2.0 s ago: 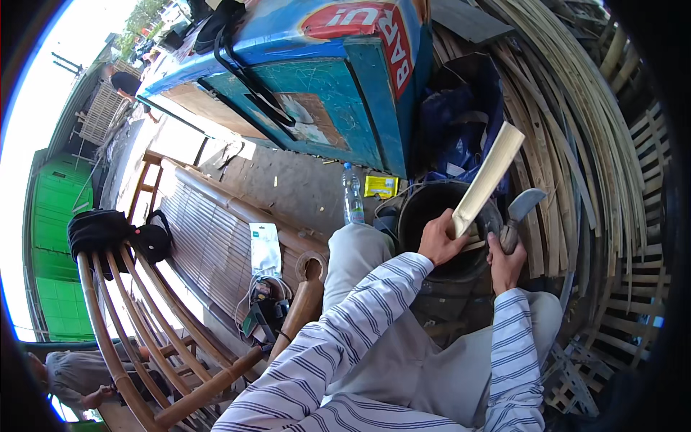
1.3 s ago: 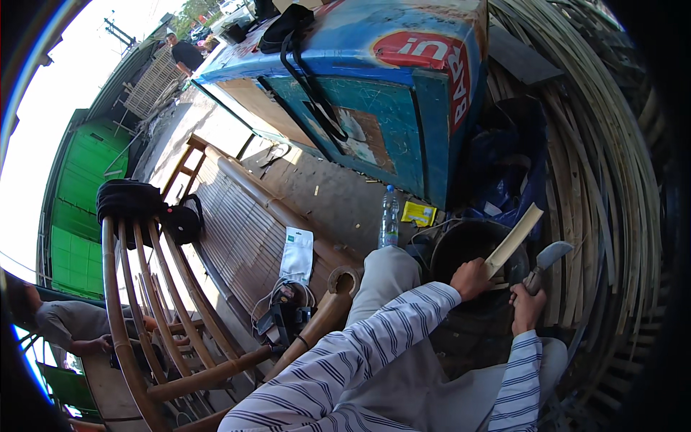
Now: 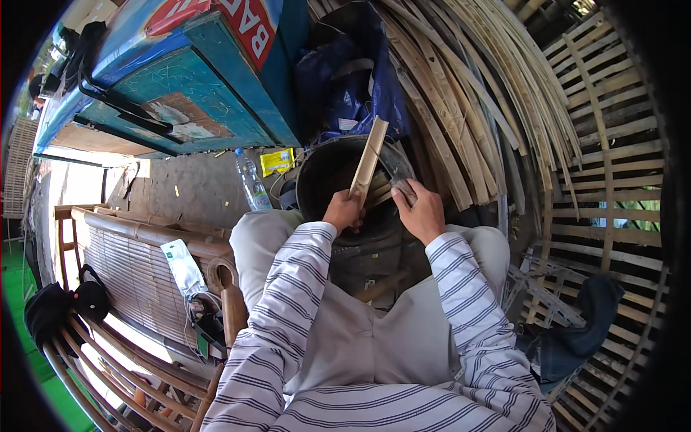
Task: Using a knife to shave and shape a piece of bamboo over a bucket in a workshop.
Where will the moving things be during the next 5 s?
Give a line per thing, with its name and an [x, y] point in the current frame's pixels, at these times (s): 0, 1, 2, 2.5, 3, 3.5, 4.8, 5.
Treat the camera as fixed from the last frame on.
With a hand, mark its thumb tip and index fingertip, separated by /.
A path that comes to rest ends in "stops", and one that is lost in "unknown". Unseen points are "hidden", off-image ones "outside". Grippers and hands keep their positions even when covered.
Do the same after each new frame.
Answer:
knife with wooden handle: [398, 179] [371, 193] [378, 189] [381, 190] [379, 189] [374, 194] [385, 186] [373, 190]
right hand: [396, 191]/[407, 181] [378, 210]/[387, 189] [384, 203]/[392, 184] [386, 206]/[395, 187] [384, 208]/[392, 188] [383, 212]/[391, 192] [387, 201]/[395, 185] [382, 211]/[389, 194]

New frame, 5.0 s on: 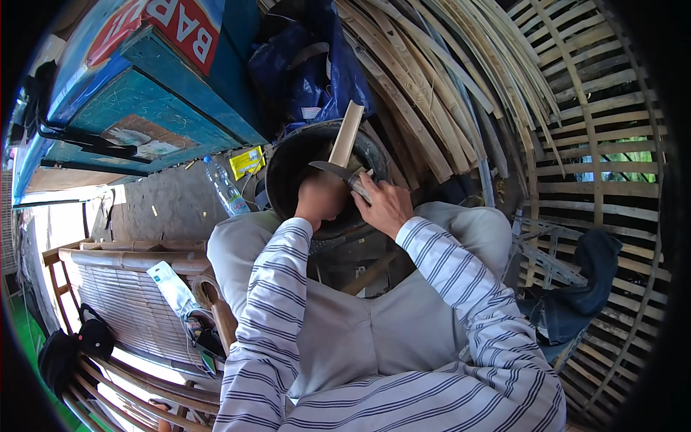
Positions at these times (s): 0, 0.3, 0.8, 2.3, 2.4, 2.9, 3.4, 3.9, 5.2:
knife with wooden handle: [347, 176] [346, 176] [347, 172] [341, 174] [341, 175] [358, 161] [365, 160] [357, 163] [338, 187]
right hand: [359, 196]/[364, 178] [358, 196]/[363, 175] [355, 192]/[360, 170] [357, 195]/[363, 173] [356, 197]/[362, 175] [364, 183]/[372, 163] [375, 179]/[385, 162] [364, 187]/[372, 167] [357, 197]/[363, 177]

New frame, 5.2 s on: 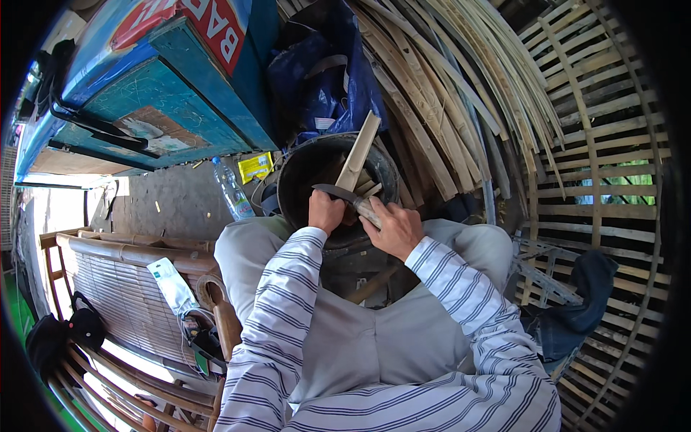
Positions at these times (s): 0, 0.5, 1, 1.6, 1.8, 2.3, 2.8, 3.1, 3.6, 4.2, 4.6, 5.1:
short split bamboo piece: [357, 157] [363, 158] [364, 162] [363, 167] [361, 162] [367, 170] [365, 172] [365, 174] [363, 177] [364, 179] [366, 182] [361, 179]
knife with wooden handle: [353, 199] [364, 185] [380, 175] [374, 180] [374, 173] [388, 169] [385, 173] [387, 175] [389, 176] [397, 169] [403, 170] [366, 190]
left hand: [342, 190]/[345, 193] [351, 188]/[355, 196] [353, 191]/[358, 199] [349, 198]/[353, 207] [350, 194]/[354, 203] [352, 197]/[355, 207] [348, 201]/[351, 208] [348, 204]/[350, 214] [346, 208]/[348, 216] [346, 210]/[347, 219] stops
right hand: [371, 209]/[378, 191] [373, 205]/[383, 188] [386, 196]/[395, 180] [382, 199]/[392, 186] [380, 190]/[392, 177] [387, 191]/[399, 179] [381, 198]/[392, 185] [384, 198]/[395, 184] [388, 198]/[398, 183] [398, 184]/[408, 177] [399, 185]/[410, 180] [377, 208]/[387, 190]

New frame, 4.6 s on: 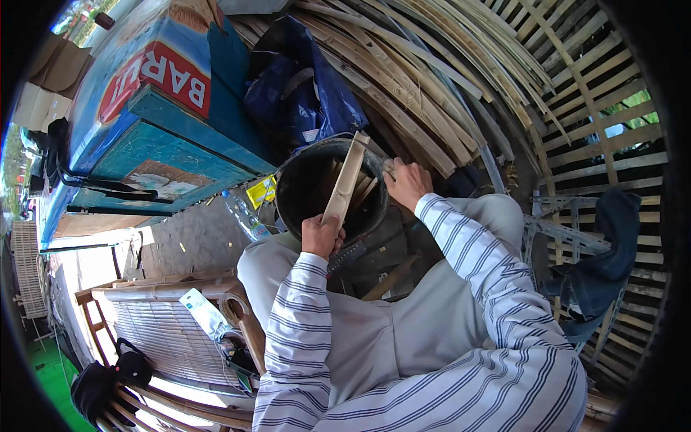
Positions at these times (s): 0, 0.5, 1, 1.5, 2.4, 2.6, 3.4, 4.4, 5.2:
knife with wooden handle: [381, 160] [350, 189] [372, 163] [369, 163] [367, 161] [348, 180] [366, 156] [383, 142] [352, 182]
right hand: [381, 175]/[392, 168] [365, 203]/[370, 184] [373, 181]/[383, 171] [373, 180]/[382, 168] [373, 174]/[381, 160] [364, 191]/[368, 170] [376, 168]/[384, 157] [388, 154]/[398, 145] [362, 201]/[366, 182]

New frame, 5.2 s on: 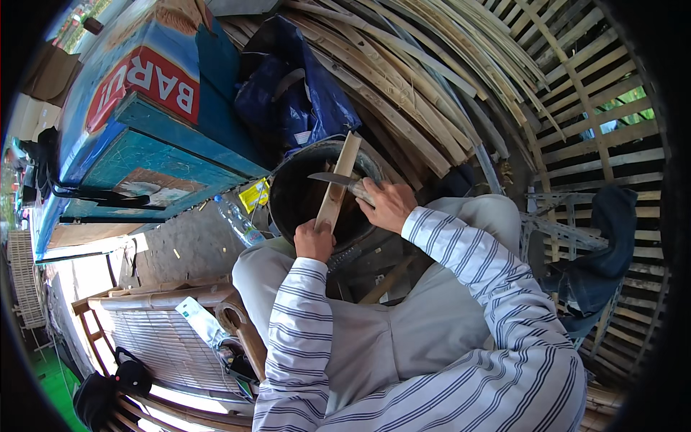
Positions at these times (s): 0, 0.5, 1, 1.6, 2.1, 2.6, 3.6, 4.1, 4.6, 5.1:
short split bamboo piece: [339, 181] [341, 183] [338, 185] [335, 183] [344, 183] [367, 188] [353, 174] stops
knife with wooden handle: [350, 184] [358, 169] [369, 158] [340, 192] [379, 158] [388, 161] [364, 203] [382, 178] [362, 203] [362, 200]
left hand: [323, 219]/[327, 226] [326, 223]/[329, 231] [326, 221]/[328, 231] [324, 224]/[326, 233] [336, 217]/[336, 214] [362, 215]/[360, 219] [351, 220]/[338, 218] stops
right hand: [361, 204]/[364, 183] [368, 186]/[376, 171] [375, 171]/[385, 160] [359, 203]/[364, 181] [388, 170]/[397, 162] [394, 172]/[403, 171] [369, 213]/[383, 204] [381, 196]/[397, 197] [367, 211]/[384, 212] [372, 218]/[379, 198]

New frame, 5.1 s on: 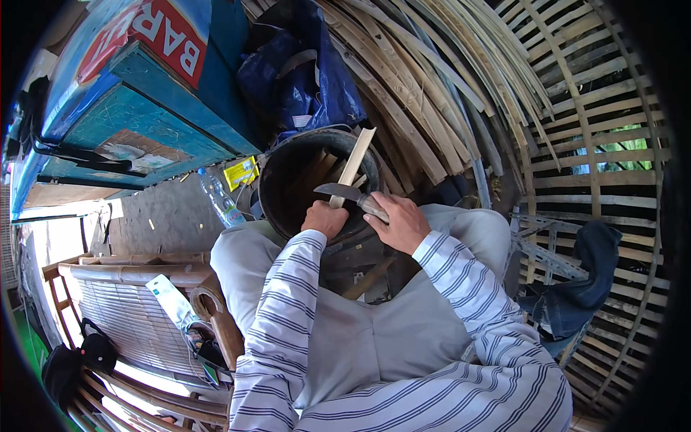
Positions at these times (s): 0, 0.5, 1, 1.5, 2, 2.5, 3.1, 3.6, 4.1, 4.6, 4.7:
knife with wooden handle: [357, 197] [363, 201] [375, 179] [393, 165] [368, 179] [357, 201] [382, 166] [368, 175] [381, 164] [413, 150] [400, 151]
left hand: [342, 212]/[330, 212] [339, 213]/[326, 211] [336, 219]/[326, 212] [336, 221]/[326, 214] [332, 221]/[322, 213] [334, 222]/[322, 214] [335, 222]/[325, 215] [334, 221]/[323, 214] stops
right hand: [366, 217]/[374, 197] [371, 212]/[381, 197] [381, 195]/[392, 180] [391, 180]/[403, 167] [379, 189]/[389, 175] [370, 209]/[378, 194] [389, 181]/[399, 171] [376, 190]/[384, 175] [385, 178]/[395, 168] [411, 159]/[422, 155] [401, 162]/[412, 155]

